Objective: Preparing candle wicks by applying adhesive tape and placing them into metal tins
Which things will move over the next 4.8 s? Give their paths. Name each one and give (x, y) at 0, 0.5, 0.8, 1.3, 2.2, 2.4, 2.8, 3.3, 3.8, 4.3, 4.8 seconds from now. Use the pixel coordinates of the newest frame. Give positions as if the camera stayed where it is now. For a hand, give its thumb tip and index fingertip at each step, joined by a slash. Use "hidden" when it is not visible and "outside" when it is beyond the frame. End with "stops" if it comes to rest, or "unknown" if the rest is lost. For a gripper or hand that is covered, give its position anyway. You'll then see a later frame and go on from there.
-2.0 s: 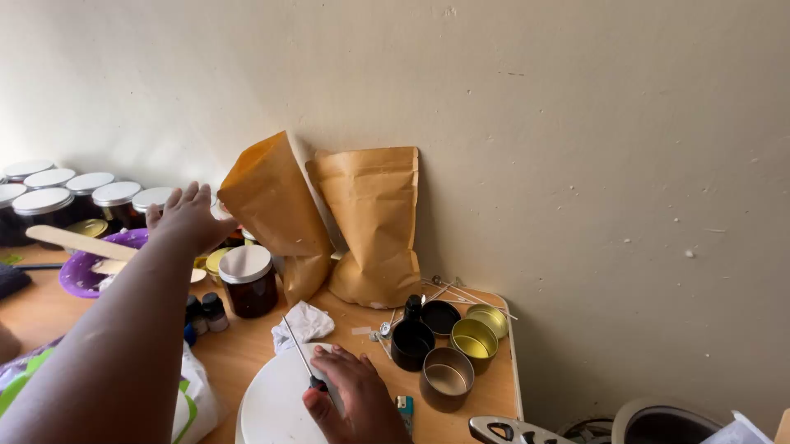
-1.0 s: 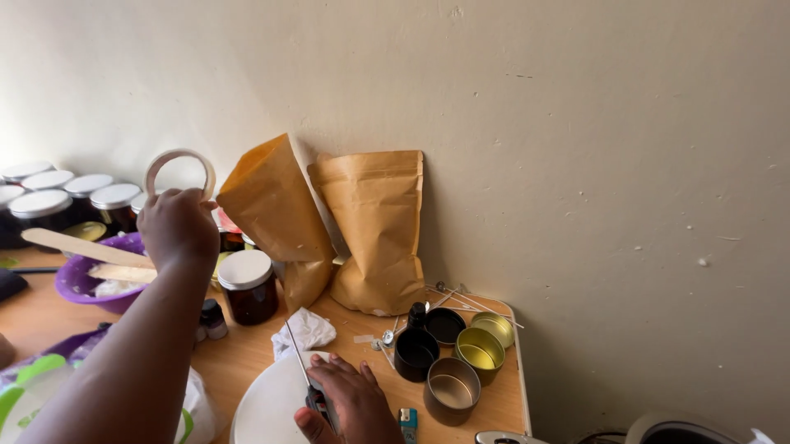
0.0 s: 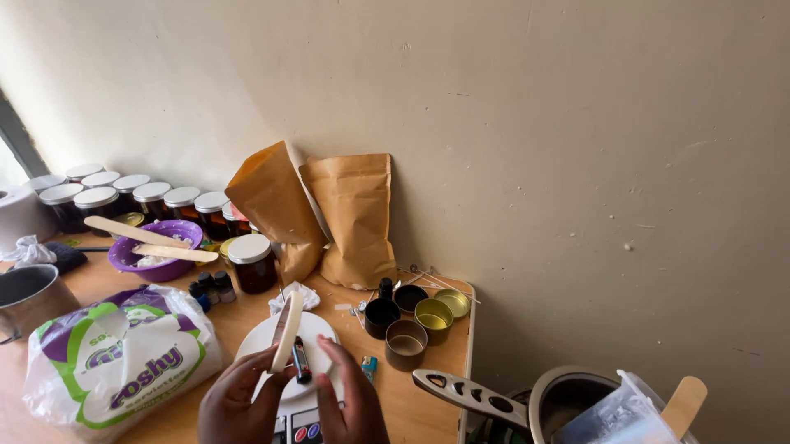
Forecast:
white adhesive tape roll: (288, 331) (348, 367) (345, 367) (323, 363) (289, 331) (285, 334) (281, 340) (270, 340) (273, 340) (279, 341) (282, 348)
left hand: (294, 371)/(289, 353) (335, 398)/(340, 392) (312, 396)/(337, 380) (290, 364)/(309, 343) (286, 355)/(292, 346) (292, 362)/(291, 349) (290, 365)/(293, 349) (284, 364)/(290, 353) (273, 367)/(287, 358) (284, 366)/(291, 357) (279, 366)/(287, 350)
right hand: (321, 376)/(321, 339) (351, 401)/(380, 357) (350, 398)/(387, 359) (353, 389)/(355, 367) (302, 353)/(293, 335) (303, 353)/(294, 340) (301, 368)/(305, 349) (292, 369)/(291, 373) (295, 367)/(296, 362) (305, 363)/(307, 356) (306, 361)/(305, 353)

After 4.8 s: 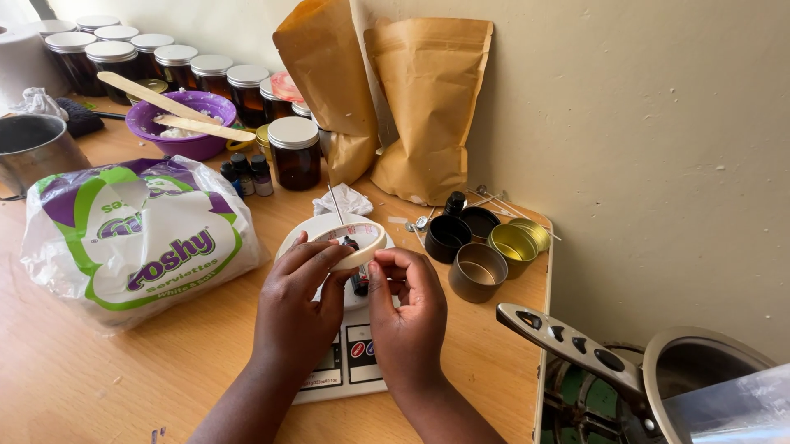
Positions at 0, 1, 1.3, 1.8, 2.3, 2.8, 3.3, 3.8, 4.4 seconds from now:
right hand: (376, 266)/(375, 256) (362, 270)/(360, 272) (370, 265)/(373, 259) (367, 269)/(367, 271) (367, 270)/(365, 272) (366, 267)/(369, 263) (369, 264)/(364, 270) (368, 265)/(363, 273) (364, 271)/(367, 264)

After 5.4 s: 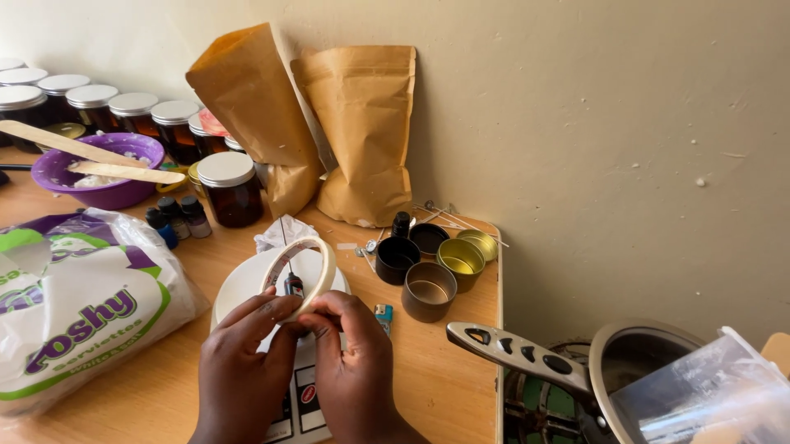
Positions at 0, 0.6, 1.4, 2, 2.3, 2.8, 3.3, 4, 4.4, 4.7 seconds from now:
left hand: (286, 326)/(298, 300) (285, 326)/(299, 303) (286, 323)/(304, 306) (289, 324)/(306, 309) (292, 317)/(293, 299) (283, 312)/(300, 296) (291, 330)/(293, 327) stops
right hand: (312, 313)/(309, 307) (314, 315)/(302, 311) (323, 312)/(304, 315) (334, 332)/(299, 318) (319, 315)/(299, 309) (340, 292)/(322, 263) (300, 312)/(286, 315) (307, 311)/(291, 317) (311, 308)/(293, 313) (303, 312)/(290, 317)

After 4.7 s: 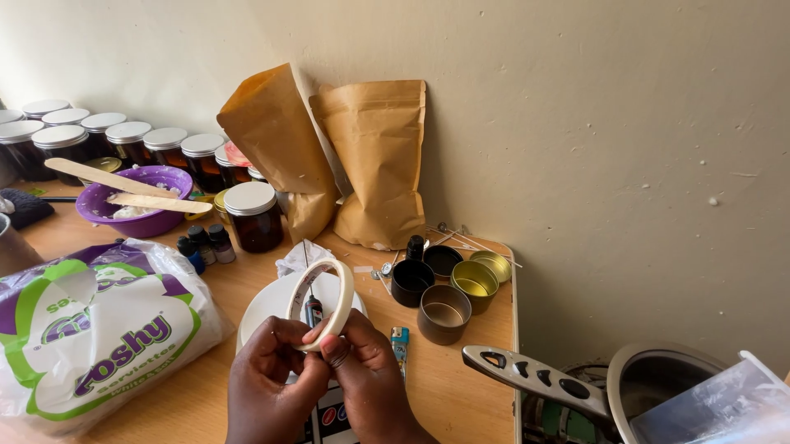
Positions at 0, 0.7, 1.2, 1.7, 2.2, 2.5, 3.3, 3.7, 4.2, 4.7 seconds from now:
white adhesive tape roll: (321, 303) (326, 305) (327, 306) (323, 303) (322, 306) (323, 309) (331, 293) (349, 309) (343, 306) (339, 316)
left hand: (322, 348)/(317, 347) (322, 346)/(318, 349) (327, 347)/(316, 355) (329, 348)/(314, 357) (316, 352)/(311, 355) (326, 348)/(310, 361) (319, 344)/(298, 317) (321, 336)/(314, 328) (316, 340)/(311, 323) (324, 358)/(321, 354)
right hand: (325, 336)/(311, 341) (328, 337)/(313, 340) (328, 334)/(315, 338) (330, 335)/(317, 339) (327, 335)/(312, 339) (328, 338)/(315, 344) (343, 330)/(324, 330) (354, 327)/(339, 325) (352, 327)/(332, 330) (346, 340)/(322, 350)

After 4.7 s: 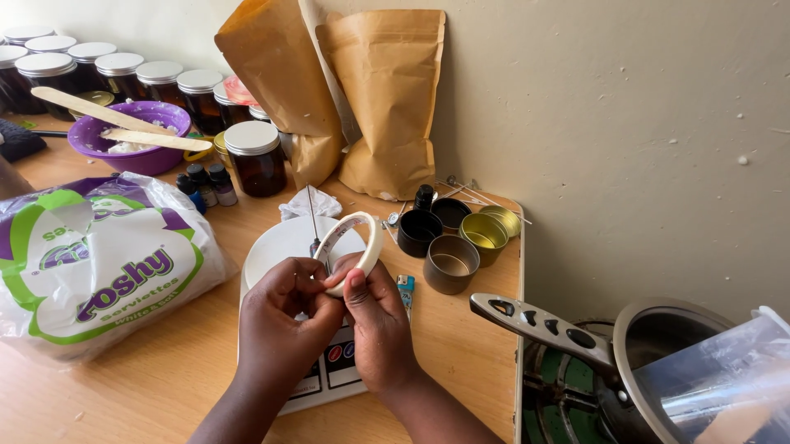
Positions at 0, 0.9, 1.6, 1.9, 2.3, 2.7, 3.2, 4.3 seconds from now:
white adhesive tape roll: (348, 253) (359, 250) (356, 236) (351, 236) (342, 237) (349, 228) (343, 232) (369, 229)
left hand: (332, 295)/(329, 291) (346, 288)/(337, 268) (325, 276)/(327, 274) (321, 279)/(317, 281) (312, 279)/(306, 282) (314, 272)/(309, 263) (311, 274)/(306, 274) (251, 271)/(255, 239)
right hand: (356, 275)/(331, 285) (378, 255)/(359, 265) (354, 266)/(341, 265) (347, 270)/(332, 267) (345, 274)/(330, 275) (348, 268)/(334, 265) (339, 273)/(325, 270) (395, 259)/(373, 260)

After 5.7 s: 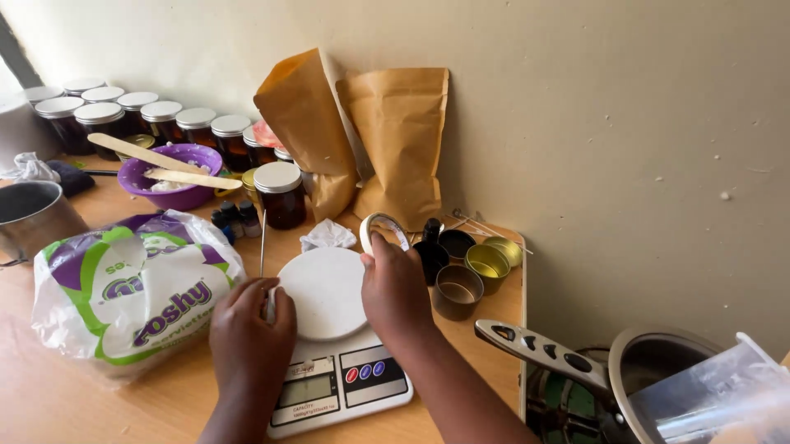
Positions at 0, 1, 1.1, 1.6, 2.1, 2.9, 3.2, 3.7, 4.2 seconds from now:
black probe thermometer: (267, 296) (259, 275) (258, 276) (256, 272) (261, 277) (270, 286) stops
crumpled white tissue: (327, 237) (359, 252) (391, 280) (358, 343) (304, 350) (281, 357) (282, 355) (279, 359) (258, 320)
left hand: (277, 292)/(280, 284) (266, 305)/(293, 291) (268, 297)/(296, 291) (254, 285)/(299, 295) (242, 286)/(299, 296) (282, 281)/(299, 292) (297, 351)/(288, 333) (277, 356)/(274, 349) (259, 324)/(247, 338)
right hand: (369, 258)/(368, 241) (387, 252)/(389, 245) (417, 278)/(410, 275) (368, 354)/(364, 329) (306, 379)/(315, 358) (290, 380)/(285, 337) (292, 375)/(299, 340) (316, 391)/(298, 334) (326, 383)/(304, 336)

